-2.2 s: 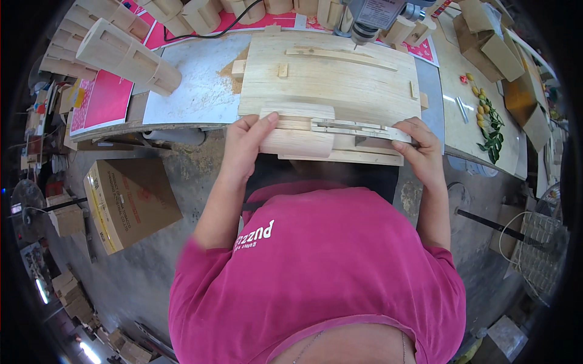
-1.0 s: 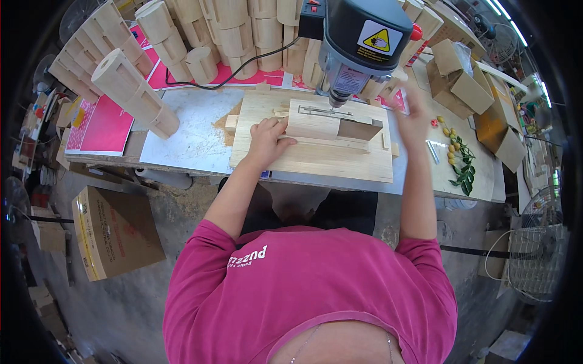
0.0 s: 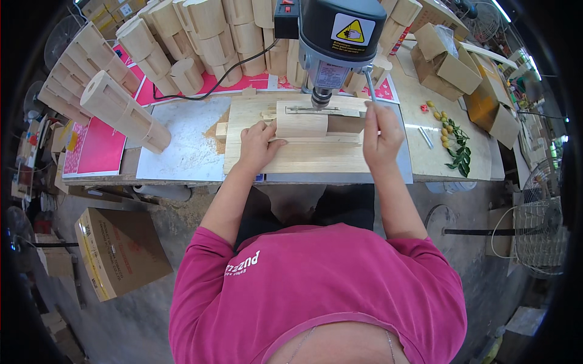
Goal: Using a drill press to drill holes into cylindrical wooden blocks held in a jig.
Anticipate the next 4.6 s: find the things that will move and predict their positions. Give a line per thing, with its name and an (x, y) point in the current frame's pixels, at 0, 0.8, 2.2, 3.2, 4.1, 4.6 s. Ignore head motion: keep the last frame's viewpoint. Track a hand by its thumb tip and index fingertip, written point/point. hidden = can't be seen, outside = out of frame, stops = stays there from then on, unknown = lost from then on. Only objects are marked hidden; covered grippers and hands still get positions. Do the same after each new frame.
slotted wooden cylinder block: (302, 120) (320, 120) (315, 120) (227, 158) (302, 158) (323, 130)
wooden jig with metal guide: (338, 125) (356, 125) (352, 125) (332, 192) (341, 164) (356, 137)
drill press feed lever with red knob: (377, 117) (389, 15) (382, 13) (393, 18) stops
left hand: (283, 141)/(278, 127) (301, 141)/(295, 122) (297, 142)/(293, 122) (202, 144)/(211, 145) (290, 175)/(284, 154) (305, 155)/(297, 127)
right hand: (368, 107)/(367, 103) (380, 5)/(381, 16) (375, 6)/(378, 14) (350, 178)/(352, 175) (349, 162)/(349, 149) (360, 137)/(364, 122)

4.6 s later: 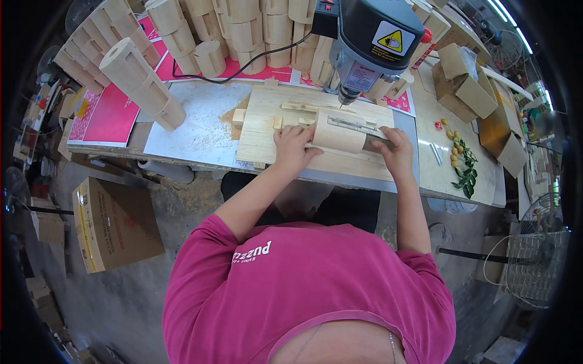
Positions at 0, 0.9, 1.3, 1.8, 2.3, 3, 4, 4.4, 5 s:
slotted wooden cylinder block: (340, 131) (322, 118) (321, 119) (322, 118) (340, 120) (338, 120) (335, 120) (330, 135) (195, 151)
wooden jig with metal guide: (372, 143) (355, 129) (356, 129) (356, 129) (373, 132) (371, 131) (370, 131) (365, 148) (332, 199)
drill press feed lever with red knob: (426, 35) (426, 31) (435, 82) (389, 127) (432, 39) (399, 124) (426, 39) stops
left hand: (318, 153)/(315, 125) (301, 140)/(297, 116) (301, 140)/(298, 115) (301, 140)/(298, 116) (319, 140)/(316, 120) (319, 140)/(315, 118) (319, 141)/(315, 118) (309, 149)/(305, 130) (157, 134)/(171, 126)
right hand: (375, 144)/(381, 129) (433, 31)/(429, 28) (422, 66)/(423, 74) (381, 119)/(378, 114) (425, 27)/(426, 35) (391, 117)/(387, 115) (418, 32)/(412, 36) (375, 146)/(377, 133) (347, 177)/(347, 178)

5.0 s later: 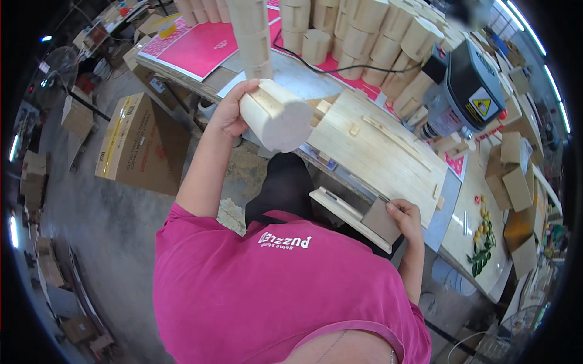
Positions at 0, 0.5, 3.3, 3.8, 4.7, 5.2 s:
slotted wooden cylinder block: (276, 116) (230, 12) outside stops
slotted wooden cylinder block: (315, 46) (315, 46) (315, 46) (315, 47) (318, 56) (327, 120)
wooden jig with metal guide: (367, 218) (378, 206) (378, 206) (374, 205) (375, 205) (386, 202)
left hand: (255, 81)/(268, 81) outside outside (322, 53)/(304, 37) (309, 46)/(304, 42) (346, 114)/(355, 101)
right hand: (389, 205)/(388, 206) (401, 197)/(399, 195) (401, 199)/(399, 198) (398, 202)/(396, 199) (397, 202)/(395, 198) (411, 212)/(417, 199)

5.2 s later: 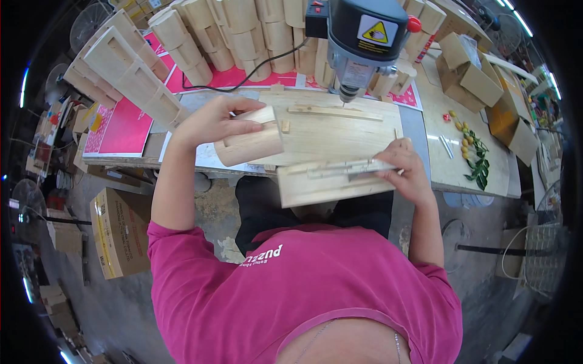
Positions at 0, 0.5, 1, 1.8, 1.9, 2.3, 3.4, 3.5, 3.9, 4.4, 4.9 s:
slotted wooden cylinder block: (249, 137) (292, 148) (295, 152) (336, 149) (335, 148) (330, 149) (327, 119) (325, 120) (326, 120) (332, 118) (350, 121)
wooden jig with metal guide: (346, 179) (358, 159) (360, 159) (370, 158) (368, 156) (366, 155) (363, 127) (361, 127) (361, 128) (365, 126) (382, 132)
drill press feed lever with red knob: (414, 25) (414, 25) (414, 25) (414, 25) (414, 25) (414, 25) (414, 25) (418, 25) (419, 96) (393, 117) (417, 23)
left hand: (258, 124)/(263, 105) (304, 140)/(309, 129) (310, 141)/(313, 133) (308, 148)/(300, 134) (324, 164)/(308, 140) (321, 169)/(309, 144) (314, 142)/(307, 120) (312, 142)/(305, 121) (311, 141)/(304, 125) (313, 142)/(305, 122) (333, 144)/(324, 120)
right hand: (376, 175)/(375, 160) (378, 156)/(378, 144) (378, 155)/(378, 143) (378, 158)/(387, 143) (378, 157)/(388, 143) (377, 154)/(389, 139) (428, 11)/(427, 13) (401, 9)/(403, 22) (406, 82)/(408, 82) (384, 115)/(383, 105) (407, 13)/(409, 22)

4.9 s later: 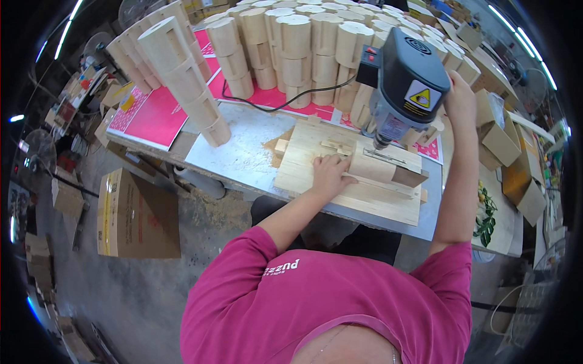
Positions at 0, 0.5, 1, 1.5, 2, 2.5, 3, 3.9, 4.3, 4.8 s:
slotted wooden cylinder block: (373, 163) (369, 162) (370, 163) (370, 162) (368, 165) (291, 169) (317, 183) (365, 173) (356, 158) (357, 157)
wooden jig with metal guide: (402, 177) (398, 174) (394, 173) (399, 175) (396, 180) (368, 226) (380, 208) (393, 188) (385, 170) (388, 170)
drill press feed lever with red knob: (453, 84) (453, 136) (413, 171) (453, 86) stops
left hand: (354, 181)/(350, 158) (351, 179)/(349, 157) (352, 180)/(349, 157) (351, 180)/(350, 156) (348, 178)/(348, 164) (277, 149)/(279, 155) (304, 163)/(300, 172) (346, 193)/(345, 166) (338, 176)/(334, 152) (338, 176)/(336, 155)
right hand: (445, 71)/(445, 79) (444, 119)/(444, 126) (407, 162)/(405, 160) (443, 72)/(446, 81) (401, 181)/(406, 168) (384, 220)/(387, 217) (403, 211)/(408, 199) (399, 194)/(411, 179) (392, 174)/(401, 157) (465, 110)/(470, 101)

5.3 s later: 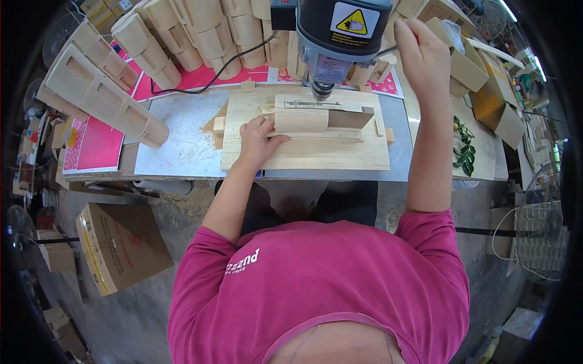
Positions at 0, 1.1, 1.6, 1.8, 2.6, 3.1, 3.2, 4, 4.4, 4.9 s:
slotted wooden cylinder block: (302, 115) (316, 115) (322, 115) (321, 113) (326, 111) (322, 117) (319, 129) (242, 160) (271, 163) (320, 139)
wooden jig with metal guide: (339, 120) (353, 121) (358, 121) (356, 119) (363, 118) (358, 127) (356, 137) (334, 186) (337, 171) (354, 148)
drill press feed lever with red knob: (412, 38) (410, 29) (411, 76) (389, 105) (406, 10) (398, 10) stops
left hand: (286, 140)/(280, 117) (297, 139)/(290, 116) (305, 139)/(298, 115) (305, 139)/(297, 114) (311, 136)/(303, 112) (307, 141)/(300, 124) (300, 149)/(295, 133) (217, 145)/(218, 152) (249, 147)/(247, 161) (307, 164)/(296, 131)
right hand: (398, 25)/(400, 27) (396, 14)/(401, 28) (396, 59)/(400, 73) (380, 96)/(380, 102) outside/(393, 5) (361, 124)/(364, 112) (360, 134)/(362, 124) (356, 181)/(359, 166) (362, 169)/(363, 154) (362, 146)/(366, 131)

